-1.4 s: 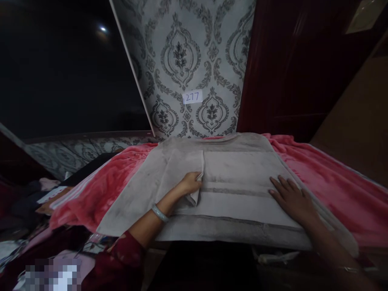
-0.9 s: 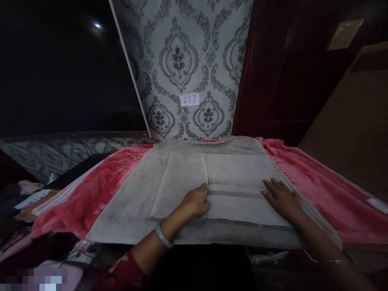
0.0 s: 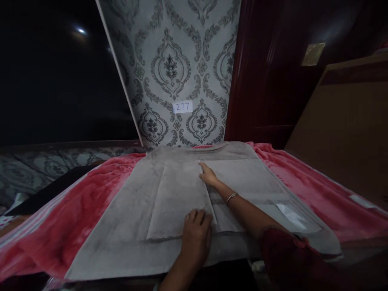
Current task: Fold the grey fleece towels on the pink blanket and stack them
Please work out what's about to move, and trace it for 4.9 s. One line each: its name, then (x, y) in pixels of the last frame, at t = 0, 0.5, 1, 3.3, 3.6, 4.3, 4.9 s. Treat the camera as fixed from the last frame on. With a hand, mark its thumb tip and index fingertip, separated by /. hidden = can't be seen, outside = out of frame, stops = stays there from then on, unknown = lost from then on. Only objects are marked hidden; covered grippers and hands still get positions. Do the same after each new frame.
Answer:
left hand: (204, 226)/(213, 218) (210, 225)/(217, 219) (169, 235)/(179, 210) (170, 161)/(170, 163) unknown
right hand: (201, 175)/(198, 163) (204, 176)/(201, 169) (205, 178)/(204, 169) (202, 161)/(199, 152) (191, 172)/(189, 165) (194, 171)/(189, 165) (196, 169)/(189, 165)

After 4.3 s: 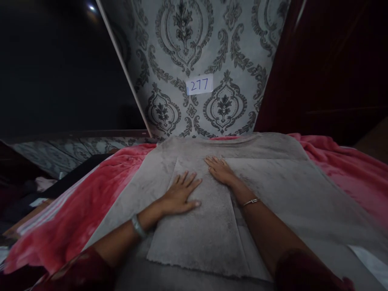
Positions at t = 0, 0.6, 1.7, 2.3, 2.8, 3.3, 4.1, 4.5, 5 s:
left hand: (199, 204)/(201, 181) (225, 242)/(233, 208) (200, 188)/(199, 171) (199, 262)/(214, 245) (222, 170)/(218, 158) (227, 172)/(224, 161) (227, 171)/(224, 161) (229, 170)/(225, 160) (225, 170)/(225, 166)
right hand: (210, 168)/(204, 160) (212, 166)/(204, 160) (203, 170)/(199, 163) (205, 169)/(203, 161) (260, 181)/(259, 169) (304, 166)/(297, 150) (312, 155)/(312, 163) unknown

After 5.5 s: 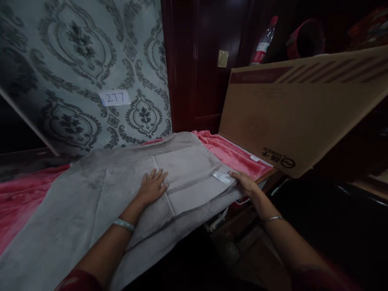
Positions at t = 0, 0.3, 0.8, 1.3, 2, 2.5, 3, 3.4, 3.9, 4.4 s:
small grey fleece towel: (173, 184) (173, 185) (157, 194) (160, 194) (153, 194) (152, 195) (149, 196) (149, 199) (146, 198) (145, 200)
left hand: (165, 183)/(166, 173) (167, 184)/(170, 178) (131, 171)/(147, 168) (142, 172)/(143, 163) (127, 176)/(129, 168) (122, 179)/(121, 168) (119, 178)/(116, 166) (121, 170)/(120, 164) (118, 171)/(122, 165) (119, 176)/(113, 167)
right hand: (227, 174)/(226, 175) (226, 175)/(225, 174) (167, 184)/(160, 176) (168, 222)/(147, 214) (142, 236)/(129, 226) (142, 238)/(126, 233) (135, 242)/(120, 238) (132, 245)/(119, 239) (128, 235)/(117, 231) (134, 220)/(131, 200)

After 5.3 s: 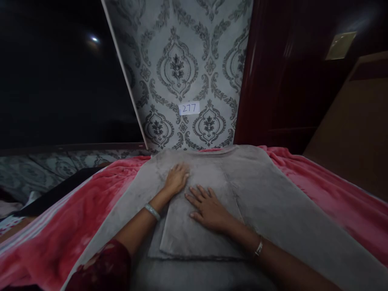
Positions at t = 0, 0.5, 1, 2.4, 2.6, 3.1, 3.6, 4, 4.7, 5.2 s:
left hand: (187, 175)/(189, 165) (193, 172)/(195, 166) (193, 164)/(190, 169) (202, 226)/(205, 200) (195, 252)/(204, 220) (189, 173)/(192, 168) (191, 172)/(191, 166) (209, 172)/(212, 168) (205, 171)/(208, 167) (191, 178)/(195, 173)
right hand: (188, 217)/(185, 197) (189, 229)/(180, 206) (200, 175)/(197, 171) (196, 176)/(191, 170) (196, 176)/(191, 170) (183, 205)/(178, 186) (196, 271)/(175, 251) (206, 199)/(199, 185) (200, 215)/(190, 199) outside/(161, 267)

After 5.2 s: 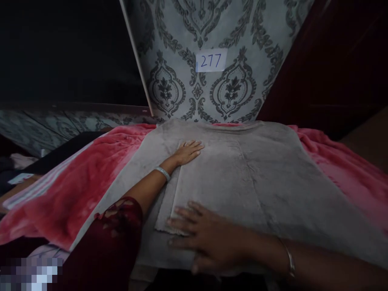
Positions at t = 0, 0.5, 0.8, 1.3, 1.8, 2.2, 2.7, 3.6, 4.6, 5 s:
left hand: (200, 153)/(204, 147) (223, 146)/(226, 145) (233, 148)/(236, 147) (231, 149)/(236, 148) (226, 157)/(228, 150) (200, 164)/(205, 155) (199, 171)/(204, 164) (192, 247)/(210, 224) (163, 201)/(165, 190) (159, 203)/(175, 186)
right hand: (190, 274)/(167, 244) (230, 177)/(220, 167) (225, 177)/(218, 161) (246, 273)/(219, 234) (238, 229)/(225, 203) (189, 225)/(179, 200) (207, 169)/(196, 159) (182, 154)/(180, 145) (233, 230)/(221, 204) (271, 217)/(258, 195)

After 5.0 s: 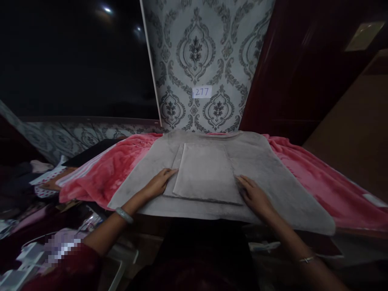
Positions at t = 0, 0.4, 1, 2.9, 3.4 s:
left hand: (167, 182)/(178, 171) (169, 189)/(183, 182) (174, 196)/(184, 180) unknown
right hand: (243, 191)/(235, 177) (244, 195)/(224, 184) (239, 199)/(220, 182) (229, 206)/(215, 186) (238, 202)/(220, 183)

